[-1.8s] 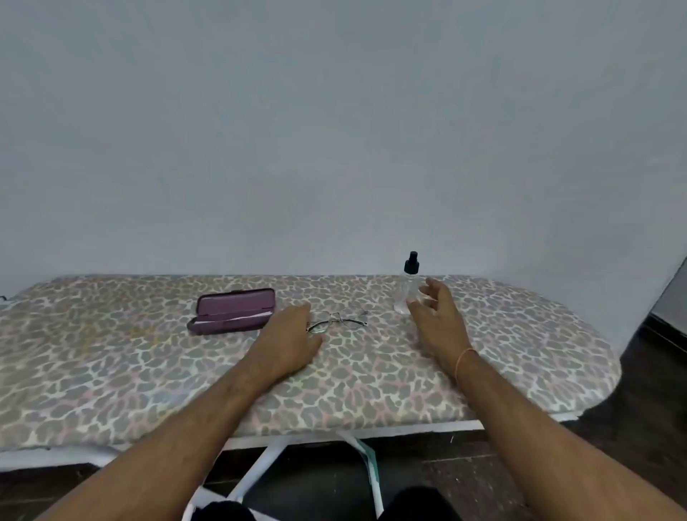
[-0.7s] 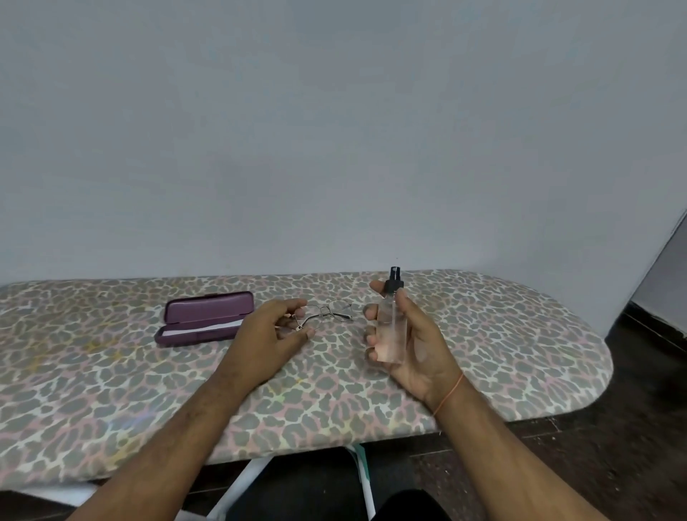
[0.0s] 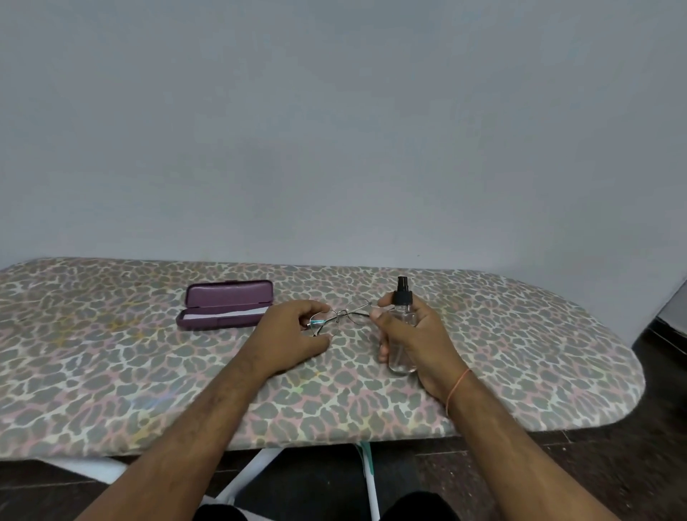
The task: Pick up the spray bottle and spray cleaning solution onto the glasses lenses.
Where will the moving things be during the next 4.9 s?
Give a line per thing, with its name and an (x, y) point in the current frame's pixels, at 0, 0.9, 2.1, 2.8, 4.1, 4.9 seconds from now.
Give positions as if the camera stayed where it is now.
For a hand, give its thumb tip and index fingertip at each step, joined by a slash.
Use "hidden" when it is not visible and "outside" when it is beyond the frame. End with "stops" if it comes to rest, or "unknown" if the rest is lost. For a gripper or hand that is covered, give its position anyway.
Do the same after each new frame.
clear spray bottle with black nozzle: (403, 327) (406, 339) (373, 313) (374, 313) (406, 341) (424, 300)
thin metal-framed glasses: (342, 316) (343, 312) (336, 302) (335, 303) (344, 299) (343, 293)
left hand: (328, 339)/(329, 307) (320, 335)/(330, 305) (318, 308)/(323, 292) (319, 307)/(322, 290) (318, 302)/(321, 284) (314, 297)/(317, 280)
right hand: (372, 315)/(378, 305) (416, 276)/(384, 324) (349, 291)/(364, 329) (350, 285)/(363, 330) (394, 286)/(391, 332) (396, 305)/(411, 283)

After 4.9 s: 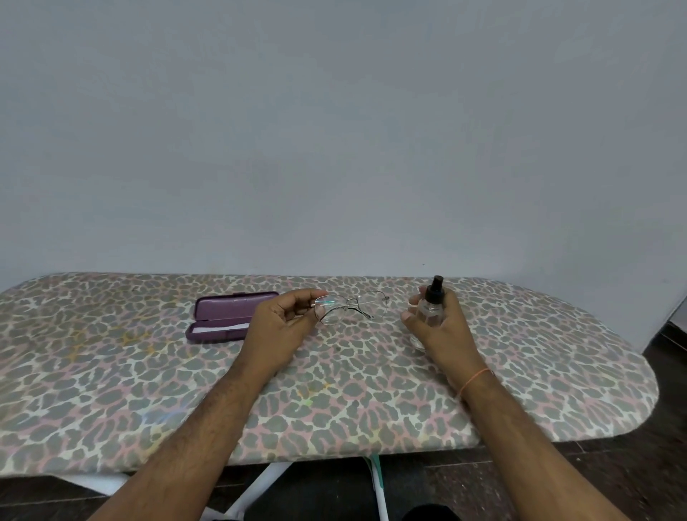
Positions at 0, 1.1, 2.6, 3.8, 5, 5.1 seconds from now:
clear spray bottle with black nozzle: (432, 309) (434, 305) hidden (437, 336) (355, 343) (355, 342)
thin metal-framed glasses: (350, 304) (338, 321) (339, 326) (335, 314) (339, 307) (339, 307)
left hand: (322, 309)/(324, 292) (304, 320)/(304, 299) (323, 330)/(326, 303) (318, 327)/(304, 302) (324, 333)/(304, 313) (325, 333)/(305, 313)
right hand: (403, 315)/(418, 293) (376, 308)/(371, 298) (336, 283)/(318, 263) (444, 302)/(409, 313) (342, 293)/(346, 351) (343, 298)/(347, 352)

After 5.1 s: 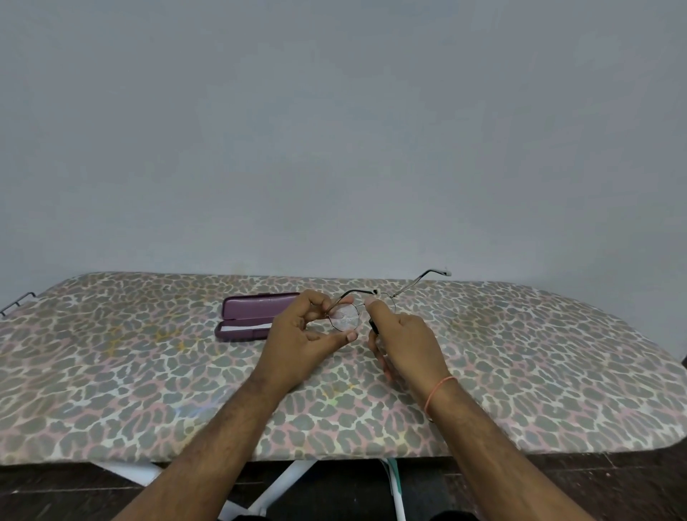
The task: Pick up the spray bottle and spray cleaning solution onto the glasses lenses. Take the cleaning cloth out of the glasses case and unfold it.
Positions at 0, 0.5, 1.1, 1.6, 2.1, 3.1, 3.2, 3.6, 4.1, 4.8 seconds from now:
clear spray bottle with black nozzle: (381, 344) (417, 342) (429, 345) (439, 351) (460, 294) (454, 298) stops
thin metal-framed glasses: (364, 308) (361, 304) (368, 310) (368, 311) (370, 313) (378, 331) (377, 334) (374, 335) (369, 341) (369, 341)
left hand: (350, 334)/(331, 314) (351, 331)/(326, 316) (356, 339)/(332, 321) (355, 338)/(334, 323) (356, 343)/(331, 327) (355, 352)/(342, 337) (353, 350)/(342, 336) (324, 353)/(330, 328) (247, 322)/(218, 297) (256, 343)/(231, 305)
right hand: (369, 299)/(372, 353) (409, 285)/(411, 345) (417, 295)/(419, 351) (424, 293)/(423, 340) (442, 296)/(454, 280) (419, 336)/(415, 344) (417, 341)/(415, 349) (418, 346)/(420, 352) (353, 314)/(352, 306) (271, 328)/(292, 324)

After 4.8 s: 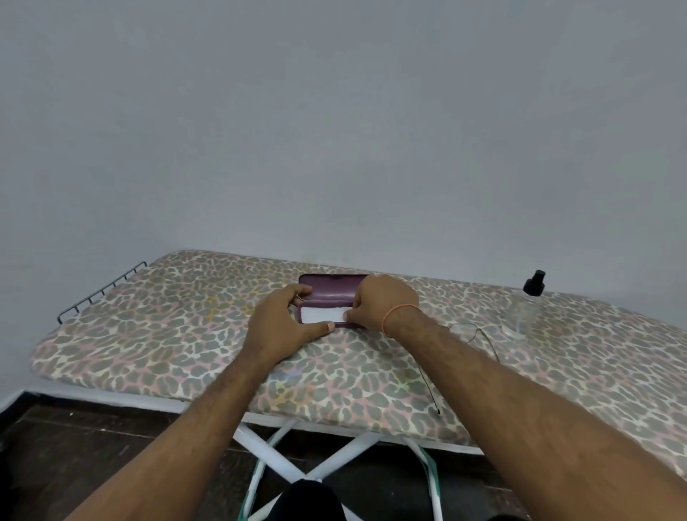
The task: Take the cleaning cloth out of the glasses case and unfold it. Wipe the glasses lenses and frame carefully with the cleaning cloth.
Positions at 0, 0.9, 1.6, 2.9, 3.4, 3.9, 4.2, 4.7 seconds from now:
thin metal-framed glasses: (451, 342) (451, 342) (451, 342) (451, 342) (451, 342) (451, 342) (451, 342) (441, 331)
white cleaning cloth: (324, 315) (330, 303) (434, 334) (449, 296) (449, 297) (450, 296) (474, 289) (512, 315)
left hand: (335, 325)/(311, 289) (335, 321)/(309, 287) (403, 296)/(415, 313) (435, 299)/(435, 288) (435, 296)/(433, 288) (437, 297)/(426, 293) (420, 291)/(422, 291) (409, 347)/(418, 337)
right hand: (345, 313)/(364, 312) (361, 299)/(361, 304) (446, 309)/(446, 311) (446, 298)/(444, 288) (439, 307)/(435, 297) (438, 307)/(436, 299) (466, 299)/(467, 286) (500, 314)/(497, 301)

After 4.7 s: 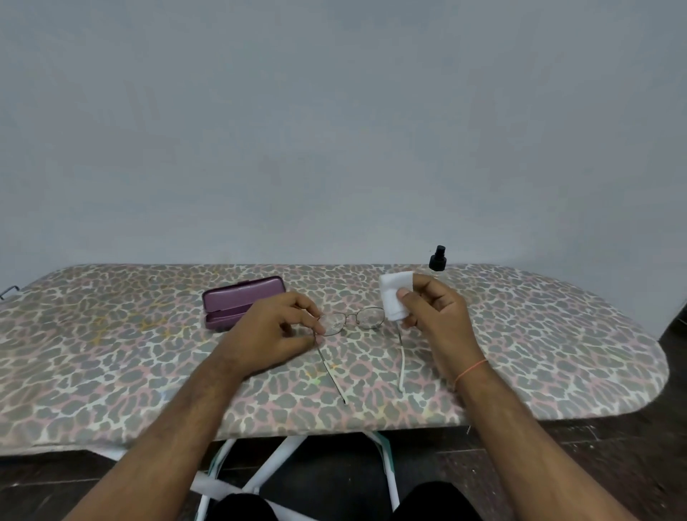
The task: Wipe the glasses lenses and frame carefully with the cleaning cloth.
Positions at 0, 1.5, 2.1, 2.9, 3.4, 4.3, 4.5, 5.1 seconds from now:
white cleaning cloth: (396, 294) (330, 327) (328, 329) (335, 320) (334, 318) (335, 319) (339, 310) (337, 312)
left hand: (320, 339)/(327, 328) (319, 327)/(317, 314) (315, 321)/(317, 307) (315, 318)/(318, 307) (315, 320)/(319, 308) stops
right hand: (403, 293)/(400, 281) (345, 330)/(344, 330) (336, 328)/(335, 323) (338, 326)/(343, 332) (336, 322)/(336, 325) (337, 326)/(335, 330) (336, 323)/(330, 322) (332, 325)/(323, 320)

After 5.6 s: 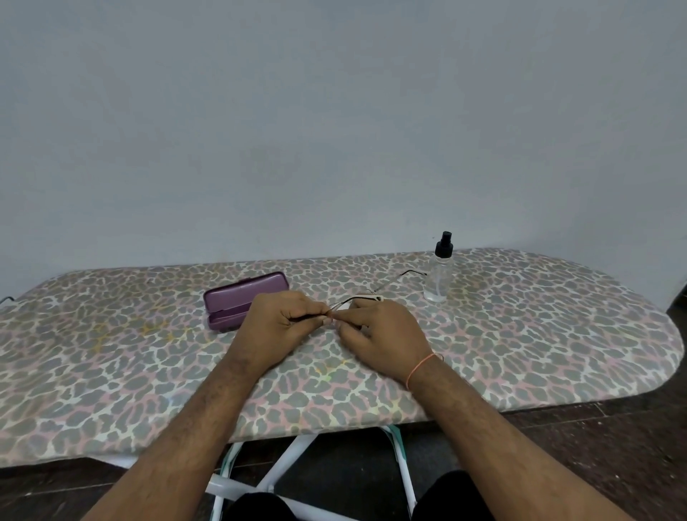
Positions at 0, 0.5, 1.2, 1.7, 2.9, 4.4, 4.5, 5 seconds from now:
white cleaning cloth: (342, 306) (341, 310) (341, 313) (345, 323) (365, 307) (360, 304) (362, 305) (367, 301)
right hand: (339, 319)/(328, 315) (337, 316)/(328, 313) (342, 323)/(329, 315) (342, 328)/(329, 313) (365, 301)/(363, 298) (371, 303)/(361, 301) (374, 301)/(367, 299) (376, 300)/(368, 291)

